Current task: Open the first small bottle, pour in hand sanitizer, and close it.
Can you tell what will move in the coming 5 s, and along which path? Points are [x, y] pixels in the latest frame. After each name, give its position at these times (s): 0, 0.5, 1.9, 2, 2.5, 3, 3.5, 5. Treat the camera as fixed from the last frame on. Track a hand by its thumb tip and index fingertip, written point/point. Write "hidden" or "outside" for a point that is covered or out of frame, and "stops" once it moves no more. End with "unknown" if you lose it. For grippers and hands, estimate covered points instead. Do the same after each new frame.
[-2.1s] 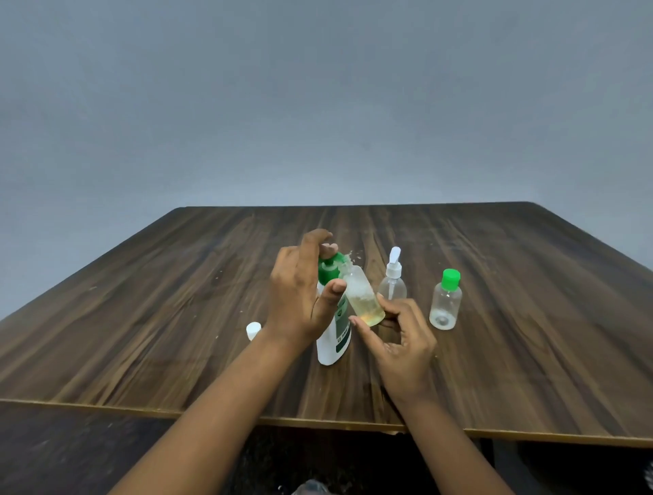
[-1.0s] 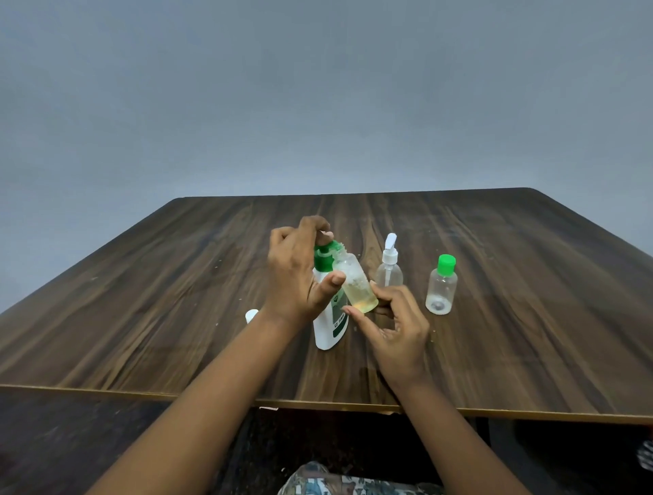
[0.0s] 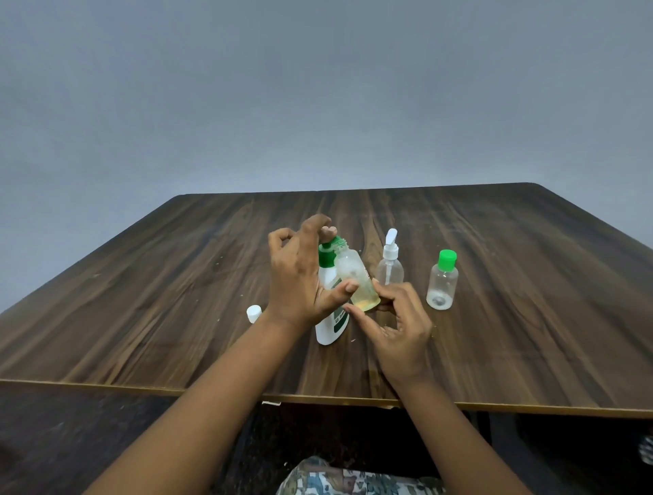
left hand: [357, 259]/[332, 219] [356, 261]/[336, 219] [356, 259]/[330, 216] [356, 253]/[334, 208] [354, 257]/[332, 218] [351, 261]/[332, 225] [348, 262]/[323, 223] [343, 244]/[325, 207]

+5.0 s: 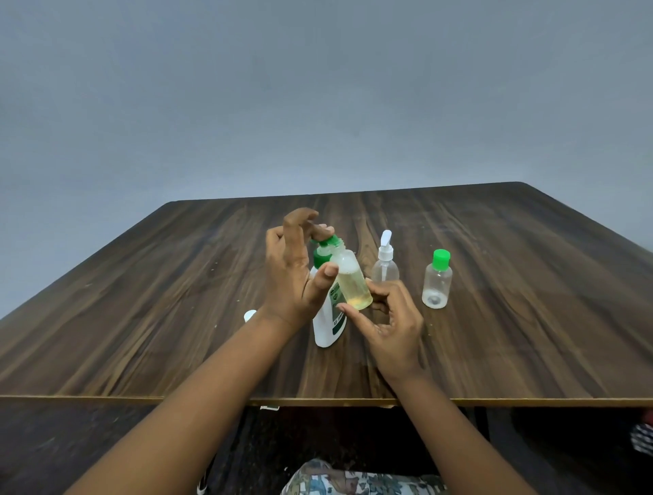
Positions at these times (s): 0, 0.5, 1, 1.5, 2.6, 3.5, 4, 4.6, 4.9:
small slim clear bottle: [352, 280] [352, 279] [352, 279] [352, 279] [371, 290] [358, 303] [360, 307] stops
white screw cap: [249, 315] [249, 315] [249, 315] [249, 315] [253, 322] [250, 316] [353, 274] stops
white sanitizer bottle with green pump: [329, 302] [330, 305] [331, 302] [328, 306] [331, 318] stops
left hand: [340, 247]/[321, 210] [333, 236]/[324, 204] [330, 247]/[321, 207] [331, 249]/[324, 213] [258, 321]/[264, 293] [255, 317]/[257, 304] [361, 279]/[347, 271] [364, 271]/[343, 276] [360, 264]/[338, 275]
right hand: [342, 304]/[363, 291] [341, 304]/[364, 290] [342, 305]/[365, 290] [341, 305]/[365, 289] [366, 318]/[379, 303] [354, 329]/[368, 311] stops

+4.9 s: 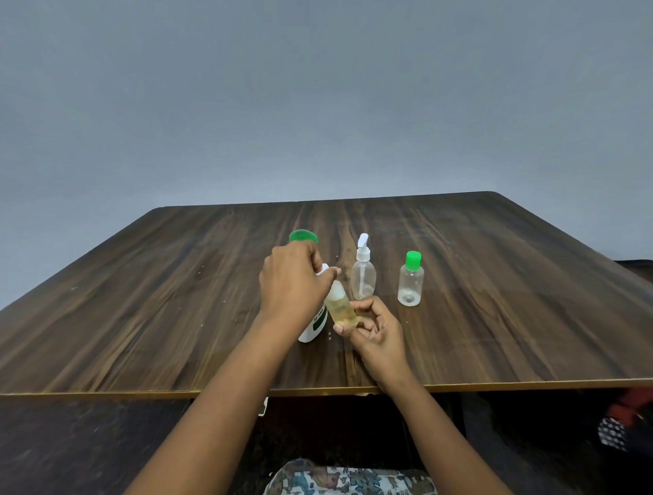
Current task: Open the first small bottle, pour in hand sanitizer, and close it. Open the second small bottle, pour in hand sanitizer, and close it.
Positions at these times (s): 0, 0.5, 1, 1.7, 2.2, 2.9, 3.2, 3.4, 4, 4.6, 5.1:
small slim clear bottle: [341, 305] [341, 308] [343, 305] [345, 307] [349, 300] [393, 304] [450, 294] [441, 280] [436, 276] stops
white screw cap: [324, 270] [328, 272] [332, 273] [336, 273] [345, 272] [397, 282] [455, 274] [445, 259] [440, 254] stops
small wide clear bottle: [410, 285] [410, 285] [410, 285] [410, 285] [410, 285] [410, 285] [410, 285] [410, 285] [410, 285] [368, 318] [370, 308]
green screw cap: [413, 260] [413, 260] [413, 260] [413, 260] [413, 260] [413, 260] [413, 260] [413, 260] [413, 260] [344, 313] [339, 313]
left hand: [337, 264]/[317, 272] [344, 262]/[312, 270] [358, 268]/[337, 250] [349, 276]/[332, 259] [344, 273]/[333, 250] [363, 309]/[338, 266] [363, 332]/[365, 323] [368, 334]/[362, 320] [371, 334]/[365, 323] [343, 320]/[331, 284] [359, 308]/[334, 319]
right hand: [336, 328]/[347, 311] [334, 329]/[347, 311] [336, 325]/[347, 308] [336, 324]/[347, 308] [338, 327]/[351, 313] [377, 325]/[389, 307] [433, 307]/[448, 301] [429, 295]/[445, 287] [399, 280]/[425, 277] [349, 328]/[361, 298] [365, 313]/[372, 291]

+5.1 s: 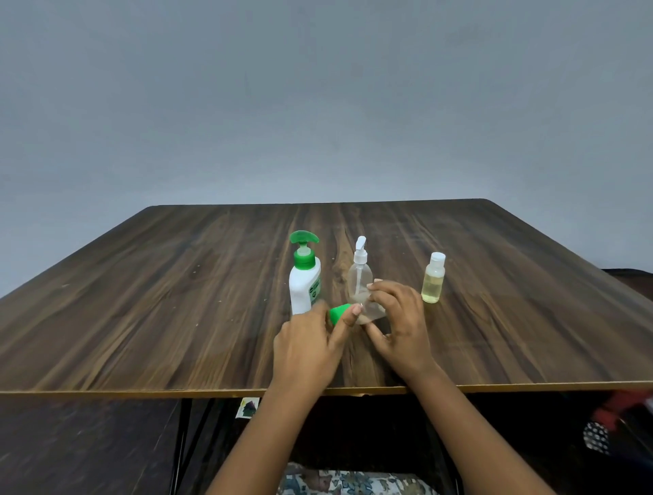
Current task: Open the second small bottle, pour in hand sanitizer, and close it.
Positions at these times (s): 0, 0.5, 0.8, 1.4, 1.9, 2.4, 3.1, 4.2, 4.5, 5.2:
small wide clear bottle: [368, 310] [359, 311] [374, 300] [338, 280] [334, 277] [332, 272] [336, 271] [336, 272] [335, 271] [336, 278]
green screw cap: [339, 314] [337, 331] [308, 324] [256, 319] [266, 325] stops
left hand: [358, 310]/[332, 320] [323, 314]/[339, 345] [300, 318]/[312, 322] [260, 322]/[258, 323] [272, 311]/[258, 286] [327, 288]/[308, 226] [326, 288]/[311, 226] [296, 267]/[305, 234] [296, 261]/[306, 233] [304, 261]/[310, 244]
right hand: [362, 316]/[370, 294] [360, 312]/[361, 299] [361, 307]/[377, 282] [332, 292]/[348, 265] [327, 288]/[346, 260] [324, 289]/[346, 264] [331, 291]/[357, 270] [337, 286]/[358, 271] [334, 285]/[357, 272] [329, 293]/[354, 279]

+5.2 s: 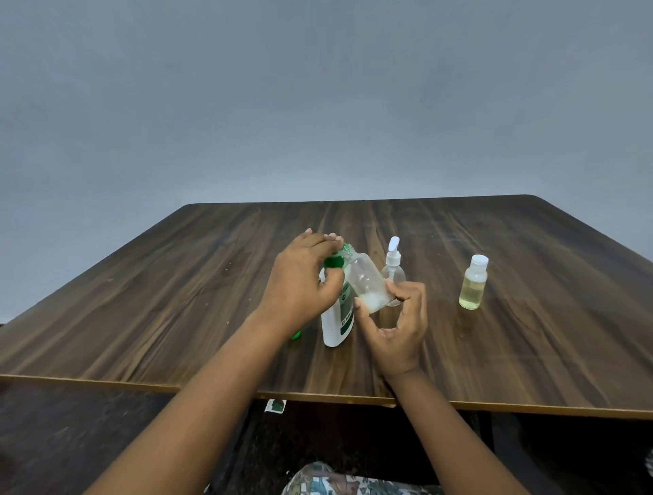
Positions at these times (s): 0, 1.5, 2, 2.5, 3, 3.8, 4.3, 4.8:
left hand: [334, 264]/[339, 245] [332, 233]/[331, 259] [328, 237]/[339, 248] [335, 230]/[333, 259] [329, 241]/[339, 246] [344, 235]/[345, 244] [336, 235]/[339, 246] [331, 235]/[337, 249]

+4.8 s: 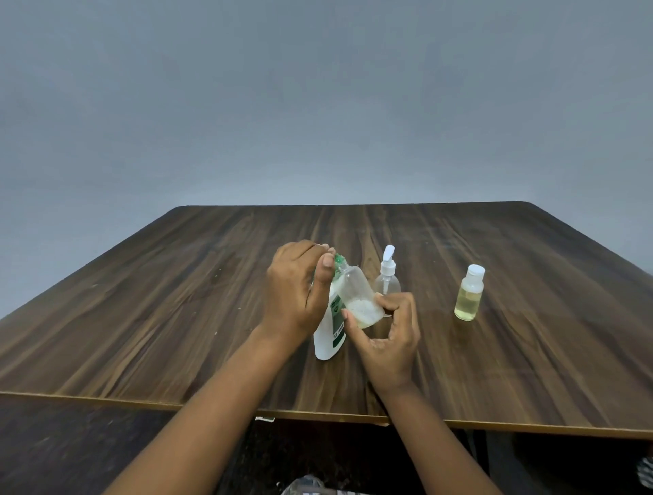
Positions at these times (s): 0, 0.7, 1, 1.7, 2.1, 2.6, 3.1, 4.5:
left hand: [323, 246]/[330, 259] [315, 221]/[333, 249] [315, 243]/[331, 258] [319, 241]/[334, 250] [317, 248]/[333, 256] [316, 248]/[334, 255] [331, 251]/[339, 258] [337, 235]/[341, 249]

